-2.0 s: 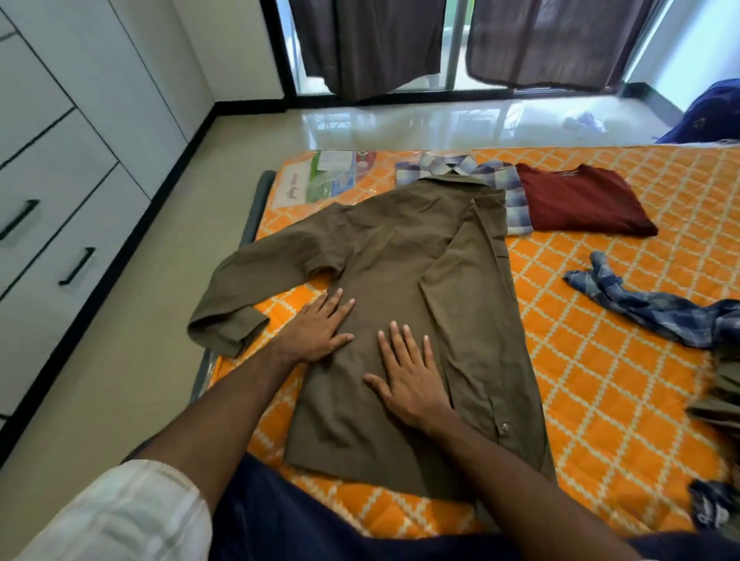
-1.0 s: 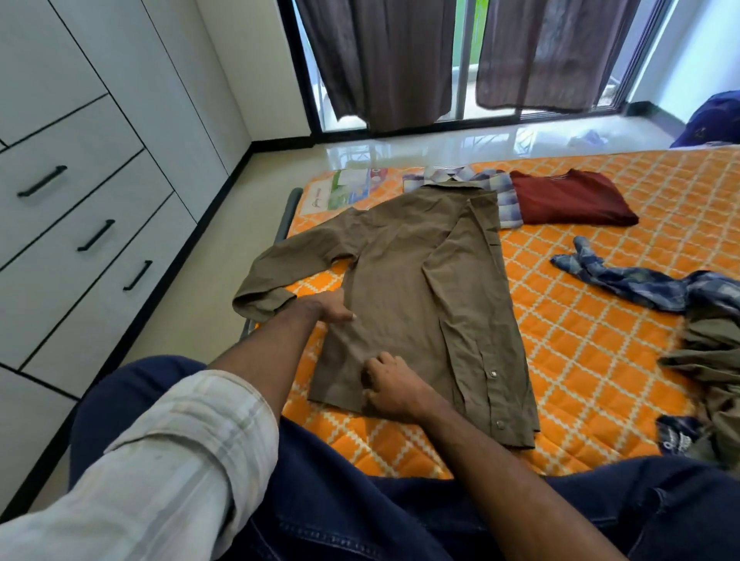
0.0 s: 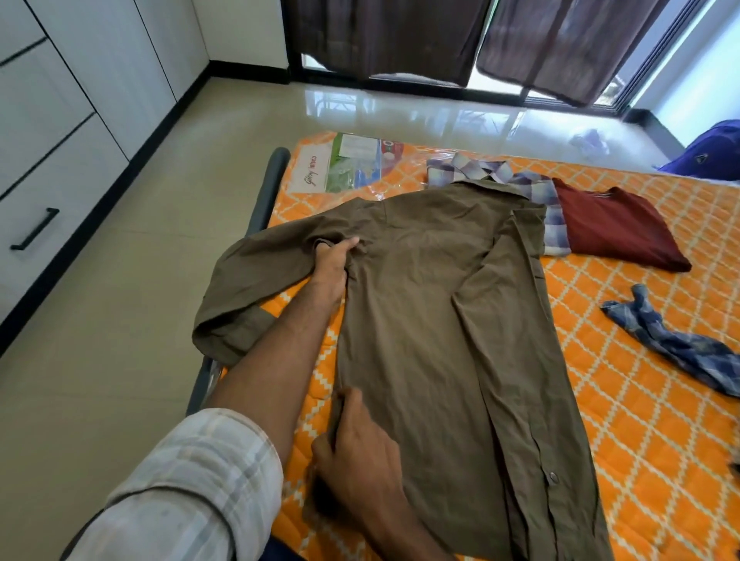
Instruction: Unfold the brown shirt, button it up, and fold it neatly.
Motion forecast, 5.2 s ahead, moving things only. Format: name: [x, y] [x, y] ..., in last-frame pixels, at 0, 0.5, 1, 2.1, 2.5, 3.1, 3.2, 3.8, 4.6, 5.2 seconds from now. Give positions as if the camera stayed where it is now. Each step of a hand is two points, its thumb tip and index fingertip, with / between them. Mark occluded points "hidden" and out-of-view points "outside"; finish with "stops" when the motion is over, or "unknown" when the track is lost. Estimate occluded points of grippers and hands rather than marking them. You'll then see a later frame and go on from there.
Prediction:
brown button-up shirt: [434, 347] [459, 349] [504, 350] [494, 346] [479, 330] [506, 363] [500, 360] [497, 350] [485, 346] [464, 308]
left hand: [359, 243]/[344, 244] [380, 244]/[367, 223] [468, 253]/[451, 244] [373, 302]/[381, 267] [320, 265]/[316, 245] [517, 277]/[505, 296] [490, 276]/[481, 291] [451, 337]/[415, 312] [421, 290]/[398, 273] [419, 203]/[410, 188]
right hand: [325, 427]/[338, 391] [383, 416]/[378, 426] [473, 422]/[465, 413] [441, 420]/[437, 409] [412, 371]/[411, 352] [559, 324]/[488, 324] [561, 337]/[495, 338] [496, 400]/[465, 404] [480, 382]/[488, 406] [483, 283]/[490, 276]

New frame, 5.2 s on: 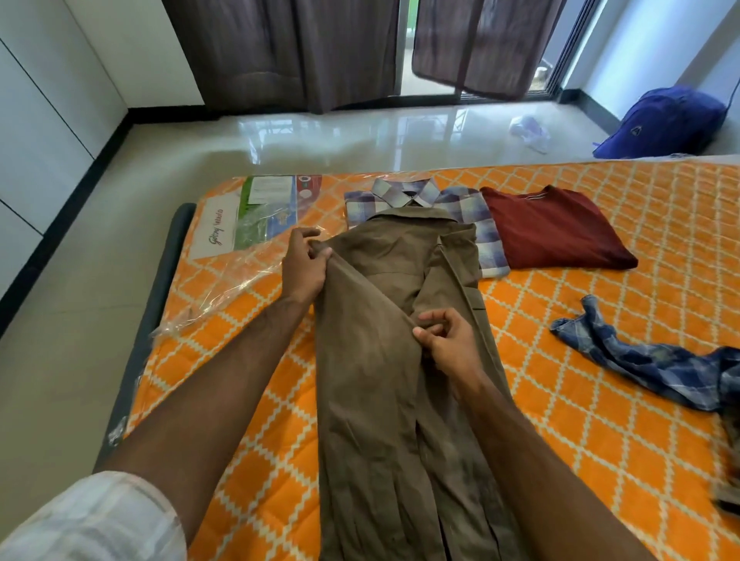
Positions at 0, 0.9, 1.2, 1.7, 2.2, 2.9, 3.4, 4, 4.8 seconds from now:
brown button-up shirt: [399, 364] [398, 343] [398, 348] [408, 340] [418, 338] [413, 353] [427, 351] [437, 377] [429, 369]
left hand: [331, 252]/[319, 237] [333, 232]/[334, 236] [345, 233]/[337, 229] [319, 243]/[326, 240] [365, 276]/[365, 251] [408, 299]/[406, 265] [457, 255]/[445, 258] [471, 282]/[441, 290] [479, 293]/[467, 276]
right hand: [414, 333]/[420, 324] [400, 301]/[405, 304] [400, 317]/[414, 307] [309, 357]/[329, 310] [347, 363]/[366, 322] [470, 347]/[492, 320] [486, 345]/[500, 347] [516, 437]/[517, 432] [509, 341]/[506, 310]

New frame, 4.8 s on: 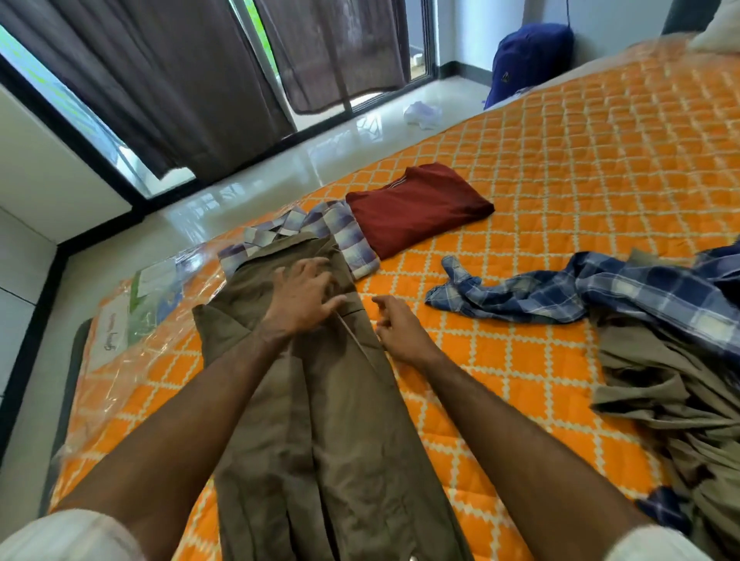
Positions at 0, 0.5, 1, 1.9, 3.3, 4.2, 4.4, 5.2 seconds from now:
brown button-up shirt: [318, 387] [316, 381] [312, 377] [316, 378] [285, 483] [275, 464] [281, 479] [292, 470]
left hand: [343, 298]/[332, 286] [352, 305]/[360, 296] [333, 279]/[351, 276] [336, 276]/[345, 272] outside outside outside [251, 470]/[265, 437]
right hand: [381, 331]/[373, 303] [361, 317]/[358, 305] [364, 306]/[368, 300] [367, 313]/[377, 315] outside outside outside [352, 433]/[332, 408]

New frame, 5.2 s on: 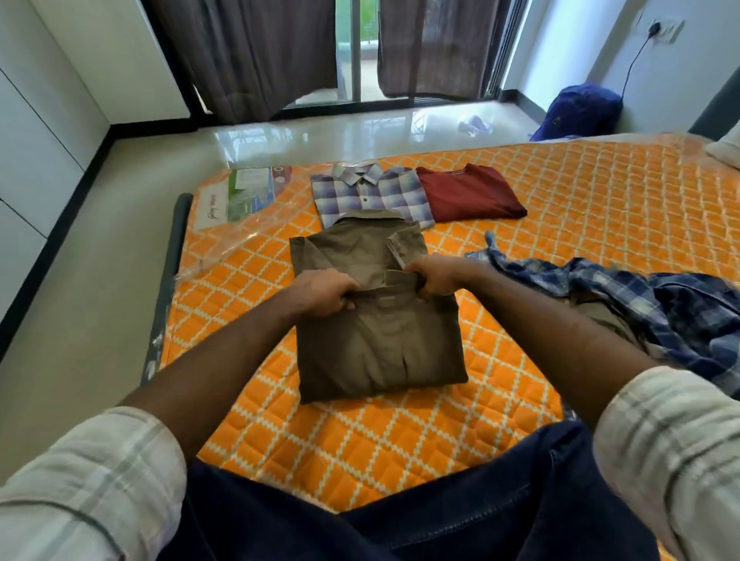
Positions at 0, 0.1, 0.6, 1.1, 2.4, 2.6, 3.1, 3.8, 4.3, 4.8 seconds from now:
brown button-up shirt: [376, 312] [376, 306] [365, 296] [370, 323] [371, 319] [373, 313] [338, 265] [360, 336] stops
left hand: [351, 304]/[358, 292] [349, 305]/[355, 292] [346, 401]/[363, 345] [330, 407]/[359, 392] [328, 305]/[297, 299] [333, 298]/[319, 297] [406, 202]/[399, 197] [315, 397]/[331, 342] [292, 378]/[295, 335] [304, 398]/[318, 364]
right hand: [425, 297]/[411, 285] [417, 301]/[408, 283] [411, 392]/[398, 337] [442, 400]/[417, 381] [379, 332]/[383, 302] [379, 324]/[382, 292] [398, 257]/[378, 247] [407, 384]/[392, 334] [390, 404]/[375, 358] [410, 384]/[390, 362]

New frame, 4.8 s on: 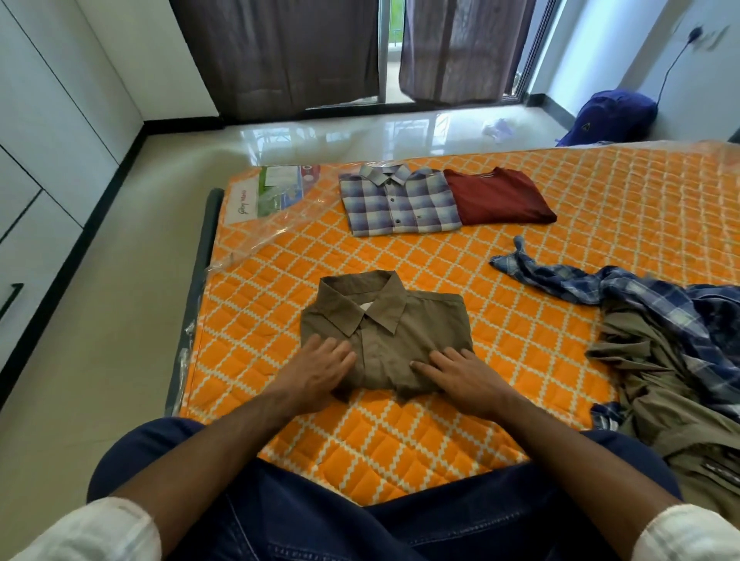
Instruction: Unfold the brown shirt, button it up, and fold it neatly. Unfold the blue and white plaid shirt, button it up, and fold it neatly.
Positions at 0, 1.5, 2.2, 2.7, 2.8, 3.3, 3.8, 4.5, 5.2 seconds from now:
brown button-up shirt: [387, 333] [399, 205] [396, 182] [392, 190] [395, 188] [405, 189] stops
blue and white plaid shirt: [682, 318] [682, 318] [682, 318] [682, 318] [682, 318] [682, 318] [698, 332] [676, 315] [590, 85]
left hand: [331, 393]/[345, 360] [351, 181]/[339, 177] [375, 184]/[366, 164] [376, 198]/[368, 178] [377, 195]/[368, 176] [435, 256]/[432, 238] [581, 325]/[591, 300] [679, 229]/[708, 237] outside
right hand: [436, 385]/[417, 362] [446, 180]/[448, 176] [413, 186]/[418, 163] [405, 198]/[410, 179] [406, 195]/[413, 180] [502, 269]/[510, 251] [717, 364]/[729, 352] [736, 298]/[724, 283] [726, 3]/outside

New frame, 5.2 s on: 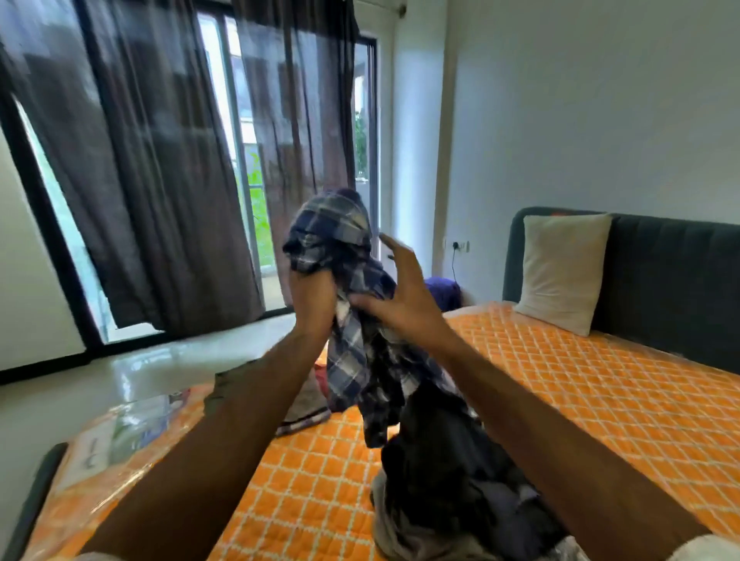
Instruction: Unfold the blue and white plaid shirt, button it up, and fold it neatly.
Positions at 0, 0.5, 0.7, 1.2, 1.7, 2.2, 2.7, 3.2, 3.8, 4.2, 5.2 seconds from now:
blue and white plaid shirt: [358, 312] [213, 372] [215, 480] [194, 557] [194, 557] [218, 539] [237, 543] [243, 519] [243, 526] [210, 455] [236, 500]
dark grey garment: [462, 480] [462, 480] [415, 511] [455, 465] [545, 461] [497, 455] stops
olive green garment: [405, 534] [405, 534] [405, 534] [405, 534] [605, 535] [530, 532] stops
left hand: [321, 256]/[328, 243] [107, 294]/[75, 276] [177, 419]/[177, 392] [367, 546]/[365, 493] [410, 554]/[413, 517] outside/[269, 548] outside [157, 463]/[144, 439] [153, 547]/[151, 541] [146, 412]/[149, 394] [196, 392]/[215, 388]
right hand: [352, 304]/[370, 251] [344, 404]/[342, 392] [367, 537]/[365, 470] [443, 508]/[429, 493] outside/[496, 529] [404, 540]/[395, 534] outside [386, 491]/[371, 473] [310, 533]/[305, 536] [199, 559]/[224, 496] [228, 411]/[238, 389]

